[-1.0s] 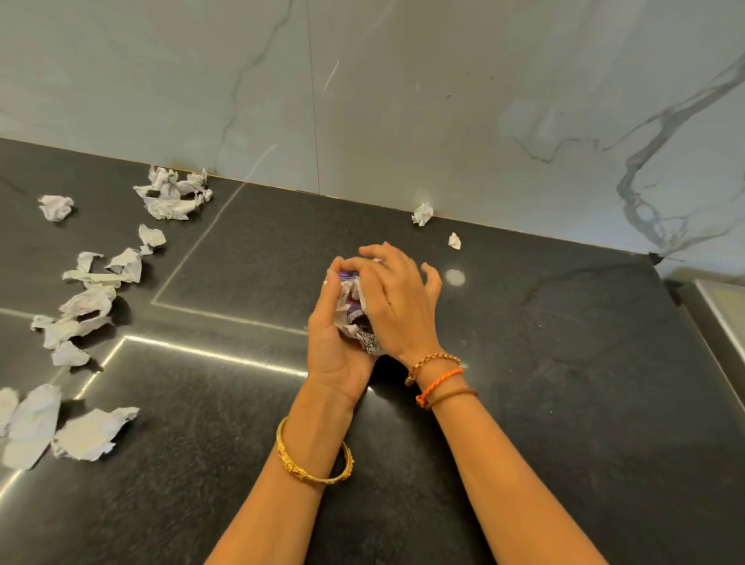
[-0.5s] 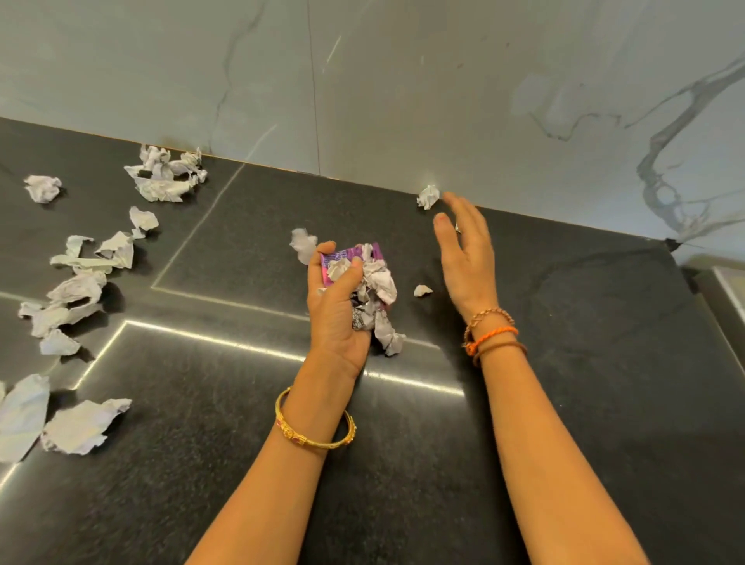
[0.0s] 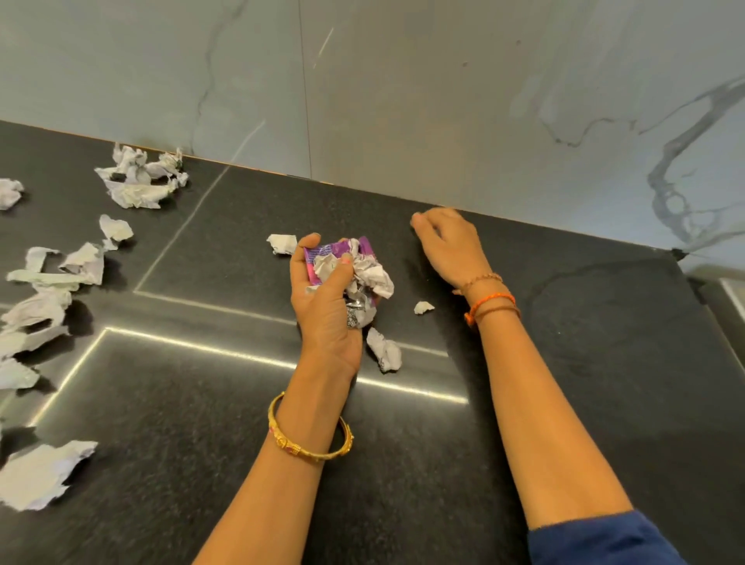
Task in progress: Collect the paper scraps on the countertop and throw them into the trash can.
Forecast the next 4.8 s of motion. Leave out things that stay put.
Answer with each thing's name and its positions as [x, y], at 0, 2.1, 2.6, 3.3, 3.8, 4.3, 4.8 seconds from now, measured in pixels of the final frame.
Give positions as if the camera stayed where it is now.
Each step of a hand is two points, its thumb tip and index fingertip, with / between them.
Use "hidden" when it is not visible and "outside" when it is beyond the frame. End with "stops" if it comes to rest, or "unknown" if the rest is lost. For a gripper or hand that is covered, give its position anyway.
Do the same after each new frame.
wad of white paper scraps: [41, 475] [41, 475] [41, 475] [41, 475] [41, 475] [41, 475] outside

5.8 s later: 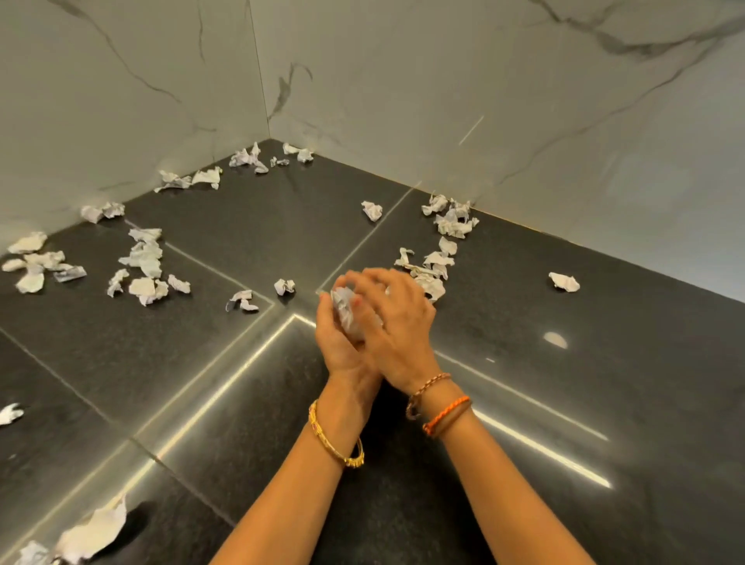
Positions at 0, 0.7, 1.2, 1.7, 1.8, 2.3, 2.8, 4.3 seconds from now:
wad of white paper scraps: [347, 310] [362, 323] [366, 290] [376, 288] [375, 291] [359, 258] [343, 255] [424, 283]
curled paper scrap: [428, 285] [428, 285] [414, 299] hidden hidden hidden hidden hidden
left hand: [329, 287]/[355, 278] [340, 283]/[359, 272] [342, 258]/[357, 254] [360, 253]/[382, 244] [364, 254]/[381, 247] [342, 230]/[355, 221] [326, 230]/[339, 221] [423, 240]/[448, 240]
right hand: [353, 293]/[341, 276] [369, 310]/[355, 297] [403, 305]/[401, 291] [385, 278]/[376, 261] [387, 282]/[378, 263] [403, 274]/[428, 227] [404, 247]/[399, 259] [438, 239]/[434, 231]

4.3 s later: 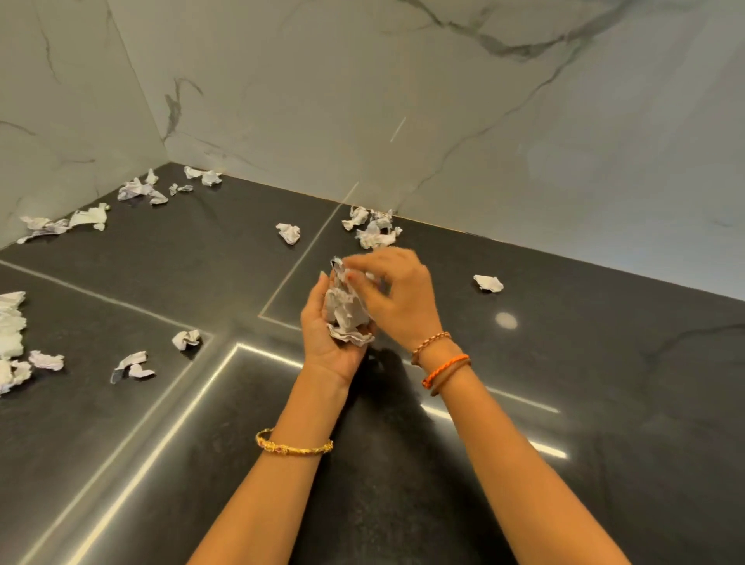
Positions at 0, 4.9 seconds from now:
wad of white paper scraps: [346, 310] outside
left hand: [333, 268]/[360, 264] outside
right hand: [346, 267]/[343, 257] outside

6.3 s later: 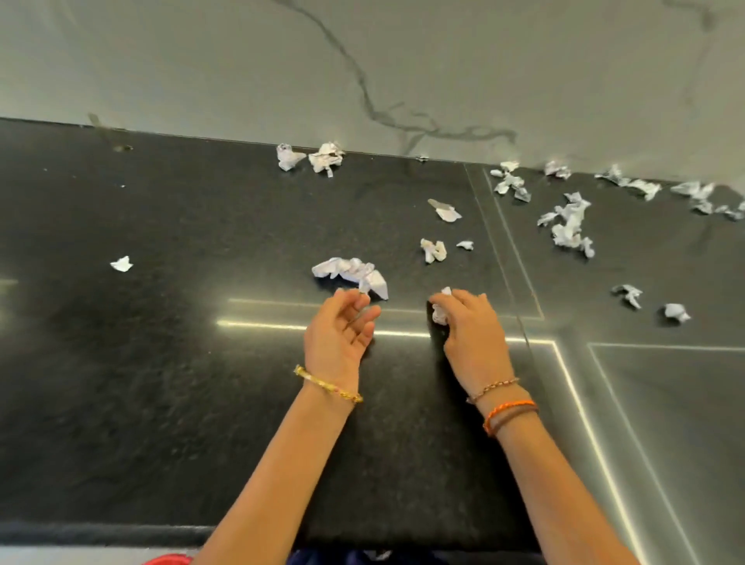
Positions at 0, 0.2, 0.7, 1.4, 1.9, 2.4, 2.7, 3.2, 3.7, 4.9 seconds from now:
handful of crumpled white paper: [442, 308] [440, 312] [315, 311] [291, 281] [316, 274] [321, 266] [307, 264] [165, 279] [99, 295] [385, 229]
long crumpled paper strip: [352, 274] [352, 274] [352, 274] [329, 273] hidden hidden hidden hidden hidden hidden
small folded paper scrap: [433, 250] [433, 250] [433, 250] [433, 250] [433, 250] [411, 261] hidden hidden hidden hidden
tiny white paper scrap: [121, 264] [121, 264] [121, 264] [121, 264] [121, 264] [121, 264] [121, 264] [121, 264] [168, 270] hidden
left hand: [349, 289]/[364, 289] [333, 287]/[353, 285] [302, 279]/[347, 271] [269, 263]/[291, 250] [296, 253]/[307, 236] [307, 243]/[320, 229] [289, 243]/[311, 224] [148, 256]/[147, 238] [59, 277]/[76, 247] [385, 201]/[384, 199]
right hand: [455, 322]/[433, 294] [451, 317]/[432, 313] [325, 298]/[313, 284] [325, 266]/[304, 255] [344, 228]/[336, 217] [421, 264]/[406, 253] [323, 239]/[308, 232] [213, 212]/[192, 198] [176, 261]/[157, 263] [444, 223]/[438, 218]

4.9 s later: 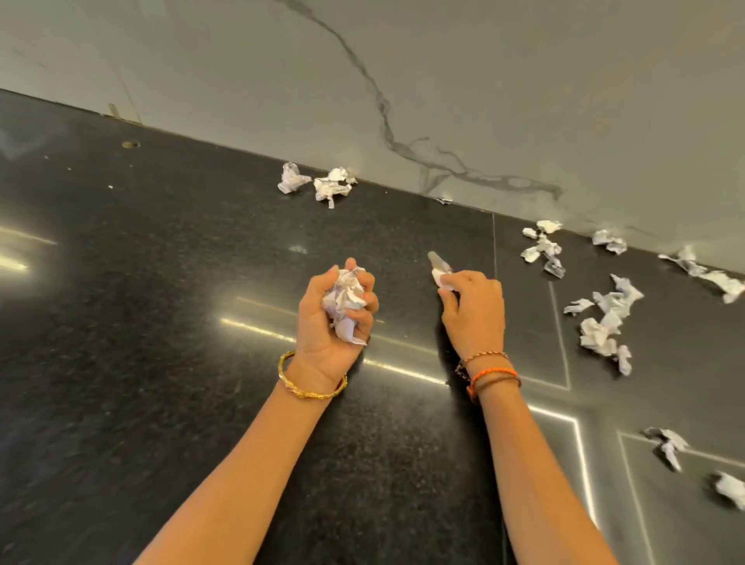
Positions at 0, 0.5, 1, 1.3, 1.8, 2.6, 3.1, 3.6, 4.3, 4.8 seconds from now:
handful of crumpled white paper: [346, 304] [338, 234] [322, 216] [317, 214] [308, 216] [313, 222] [280, 202] [279, 201] [287, 200] [278, 198]
crumpled white paper clump: [334, 185] [334, 185] [334, 185] [334, 185] [334, 185] [334, 185] [334, 185] [328, 196] [290, 169] hidden
left hand: [345, 275]/[358, 262] [330, 206]/[350, 206] [316, 187]/[333, 185] [310, 183]/[335, 180] [305, 186]/[328, 181] [305, 187]/[324, 187] [272, 162]/[285, 164] [271, 168]/[284, 164] [277, 177]/[294, 169] unknown
right hand: [446, 287]/[441, 279] [345, 236]/[338, 233] [421, 187]/[426, 183] [421, 198]/[415, 198] [307, 196]/[308, 168] [301, 196]/[308, 192] [324, 188]/[334, 166] [309, 181]/[328, 189] [284, 144]/[273, 153] unknown

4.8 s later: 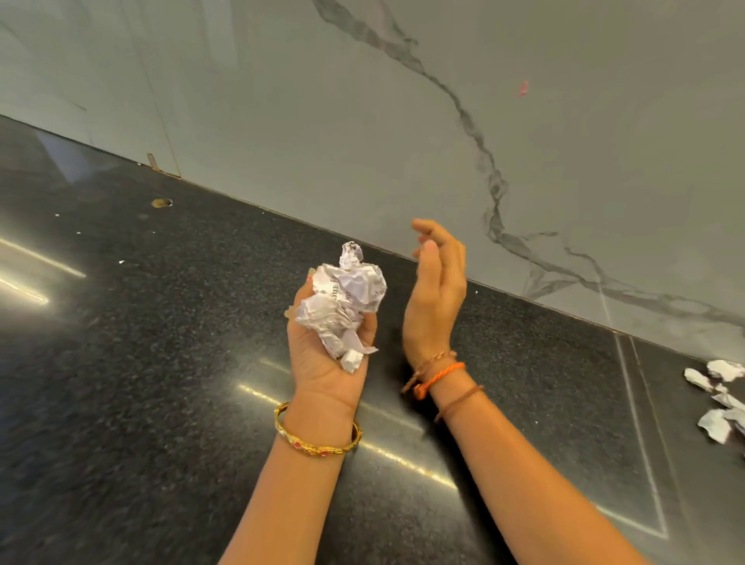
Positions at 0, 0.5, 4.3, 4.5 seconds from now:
handful of crumpled white paper: [341, 311] [329, 303] outside outside
crumpled printed paper scrap: [350, 254] [370, 279] hidden hidden

